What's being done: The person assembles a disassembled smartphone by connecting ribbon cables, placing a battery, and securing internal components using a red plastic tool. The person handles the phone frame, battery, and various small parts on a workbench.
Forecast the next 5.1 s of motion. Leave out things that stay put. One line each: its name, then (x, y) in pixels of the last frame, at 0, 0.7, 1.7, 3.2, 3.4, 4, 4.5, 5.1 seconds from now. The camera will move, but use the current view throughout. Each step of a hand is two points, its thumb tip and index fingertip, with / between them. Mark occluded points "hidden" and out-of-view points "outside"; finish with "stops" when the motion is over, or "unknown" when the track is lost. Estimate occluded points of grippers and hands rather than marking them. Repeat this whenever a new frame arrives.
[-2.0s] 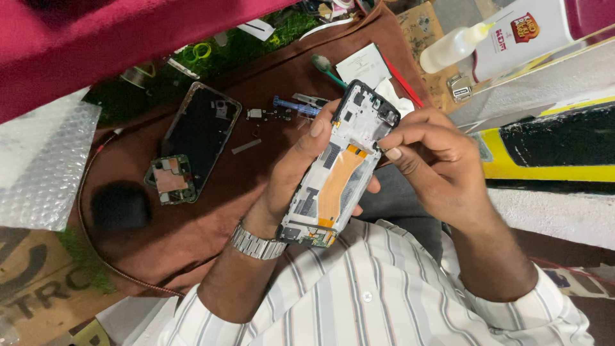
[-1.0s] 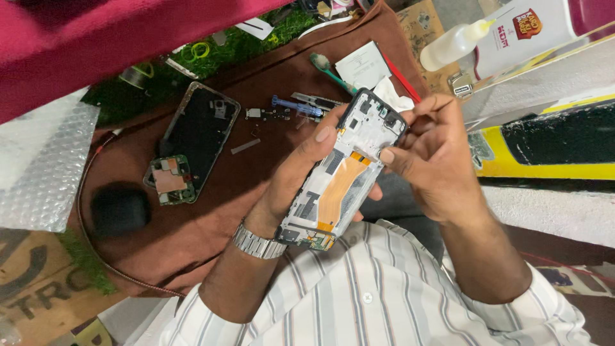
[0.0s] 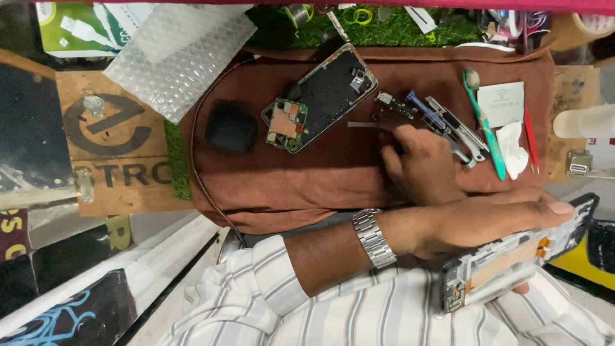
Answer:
phone chassis with orange ribbon cable: (519, 255) (493, 210) (473, 214) (465, 216) (465, 216) (478, 221) (480, 223) (472, 219)
small dark square phone component: hidden hidden (533, 182) (514, 193) (512, 193) hidden hidden (515, 198)
left hand: (556, 210)/(565, 229) (486, 161)/(534, 148) (497, 186)/(511, 168) (510, 190)/(483, 186) (513, 193)/(485, 185) (524, 211)/(495, 198) (525, 213)/(496, 200) (511, 203)/(505, 180)
right hand: (383, 147)/(388, 136) (527, 146)/(533, 145) (527, 197)/(552, 187) (513, 206)/(528, 184) (512, 203)/(524, 186) (520, 213)/(533, 201) (518, 215)/(536, 206) (522, 207)/(535, 187)

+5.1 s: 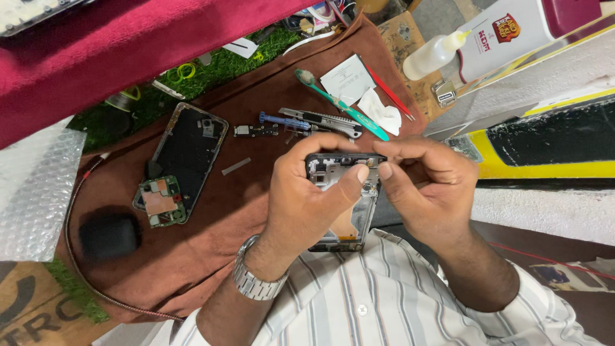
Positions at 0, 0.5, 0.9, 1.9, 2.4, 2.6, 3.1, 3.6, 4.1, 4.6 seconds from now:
phone chassis with orange ribbon cable: (346, 200) (46, 198) (139, 168) (190, 162) (437, 221) (379, 156) (305, 101) (336, 112) (335, 114) (330, 112)
black speaker cover module: (256, 131) (256, 131) (256, 131) (363, 122) (412, 118) (411, 131) (405, 192) (327, 208) (327, 205) (324, 200)
small dark square phone component: (373, 162) (226, 160) outside (38, 128) hidden hidden hidden (333, 42) (333, 48) (327, 47)
left hand: (361, 173)/(351, 154) outside outside outside/(43, 157) (420, 207)/(451, 228) (326, 139)/(406, 148) (237, 136)/(311, 90) (269, 135)/(337, 124) (275, 140)/(336, 130) (276, 138)/(338, 112)
right hand: (382, 167)/(381, 146) (345, 148)/(344, 137) (315, 181)/(313, 167) (263, 157)/(271, 142) (414, 123)/(421, 123) (443, 110)/(439, 111) (403, 200)/(418, 179) (337, 217)/(333, 206) (347, 209)/(329, 202) (344, 204)/(333, 190)

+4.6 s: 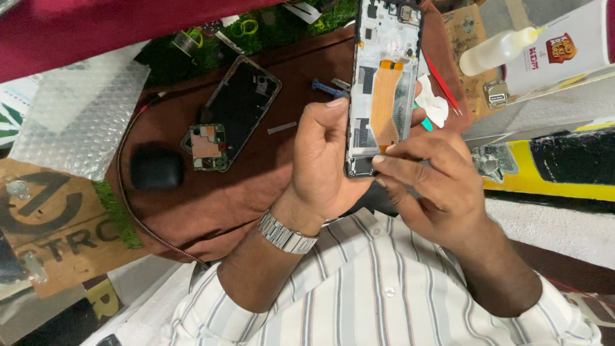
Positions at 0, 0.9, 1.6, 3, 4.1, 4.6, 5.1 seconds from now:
phone chassis with orange ribbon cable: (383, 88) (379, 113) (353, 144) (299, 160) stops
hollow metal phone rim: (233, 112) (233, 112) (233, 112) (233, 112) (239, 108) (237, 106) (233, 99)
black speaker cover module: (370, 167) (394, 165) hidden (338, 139) stops
left hand: (335, 99)/(400, 84) (279, 38)/(281, 16) (356, 137)/(351, 113) (0, 61)/(39, 78) (215, 99)/(209, 102) (210, 97)/(205, 93) (214, 98)/(209, 87)
right hand: (385, 177)/(382, 158) (408, 157)/(398, 152) (363, 140)/(358, 124) (356, 134)/(359, 130) (362, 129)/(363, 129) stops

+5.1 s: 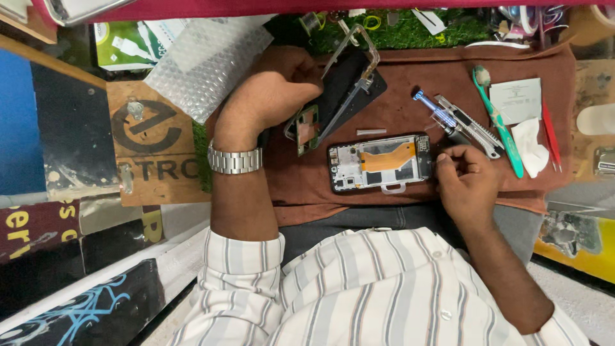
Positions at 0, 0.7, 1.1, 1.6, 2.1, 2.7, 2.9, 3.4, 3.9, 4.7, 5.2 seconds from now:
hollow metal phone rim: (334, 88) (355, 101) (361, 88) (449, 66) (489, 90) (402, 106) (398, 106) (488, 102) (545, 100) (515, 89) (514, 89)
green motherboard: (307, 129) (343, 141) (366, 140) (420, 108) stops
grey precision screwdriver: (458, 138) (458, 138) (458, 138) (458, 138) (458, 138) (458, 138) (458, 138) (458, 138) (458, 138) (458, 138) (465, 149)
left hand: (320, 84)/(317, 72) (356, 101)/(330, 124) (355, 93)/(357, 99) (386, 56)/(410, 58) (419, 64)/(452, 66) (436, 94)/(452, 105) (427, 99)/(446, 102) (444, 92)/(451, 95) (295, 80)/(290, 73) (309, 94)/(305, 86) (309, 88)/(305, 83)
right hand: (441, 156)/(443, 158) (345, 164)/(354, 134) (388, 141)/(388, 130) (440, 129)/(446, 117) (462, 173)/(457, 165) (431, 226)/(476, 140) (419, 209)/(463, 136) (449, 171)/(463, 147) (578, 141)/(571, 133) (571, 142)/(565, 125) (469, 169)/(480, 158)

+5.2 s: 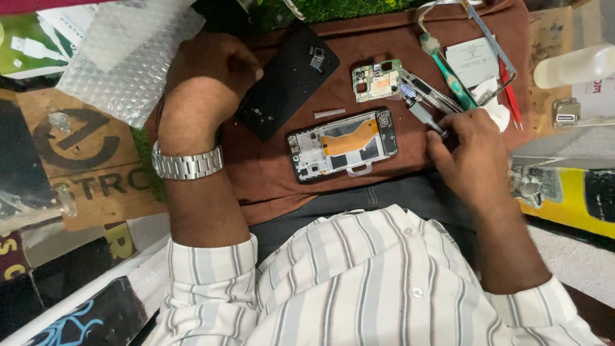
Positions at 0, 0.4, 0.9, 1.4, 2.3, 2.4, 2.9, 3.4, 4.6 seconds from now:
black speaker cover module: (386, 132) (386, 132) (389, 133) (388, 133) (420, 116) (420, 118) (424, 125) stops
grey precision screwdriver: (426, 117) (468, 131) (399, 132) (393, 127) (435, 119) (437, 115) (438, 113) (446, 120) (446, 120)
red tweezers: (510, 94) (510, 94) (510, 94) (510, 94) (510, 94) (510, 94) (510, 94) (513, 97) (557, 131)
left hand: (257, 70)/(252, 65) (287, 84)/(280, 74) (280, 101)/(270, 71) (339, 131)/(342, 109) (256, 55)/(261, 58) (238, 61)/(236, 60) (275, 77)/(267, 61) (288, 68)/(283, 59) (414, 156)/(402, 154)
right hand: (433, 136)/(443, 124) (486, 126)/(487, 134) (381, 164)/(389, 112) (386, 165)/(391, 109) (426, 131)/(430, 109) (429, 130)/(433, 104) (433, 124)/(447, 101) (494, 108)/(506, 96) (476, 143)/(469, 135)

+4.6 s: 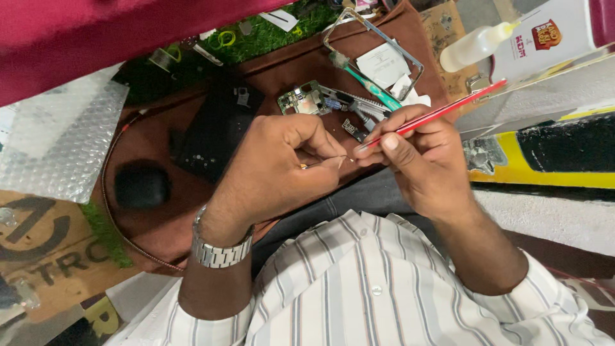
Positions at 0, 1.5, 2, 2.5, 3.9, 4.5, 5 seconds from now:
phone chassis with orange ribbon cable: (295, 165) (295, 165) (310, 180) (304, 171) (329, 59) (361, 60) (360, 60)
red tweezers: (434, 114) (397, 140) (377, 152) (395, 140) (471, 165) (469, 170) (467, 171)
left hand: (339, 162)/(329, 163) (295, 161)/(297, 147) (328, 174)/(315, 153) (290, 182)/(286, 138) (355, 147)/(276, 36) (351, 155)/(298, 35) (355, 157)/(296, 33)
right hand: (391, 137)/(385, 131) (376, 143)/(377, 141) (349, 168)/(351, 161) (385, 140)/(386, 140) (439, 160)/(447, 155) (426, 166)/(439, 163) (421, 168)/(435, 166)

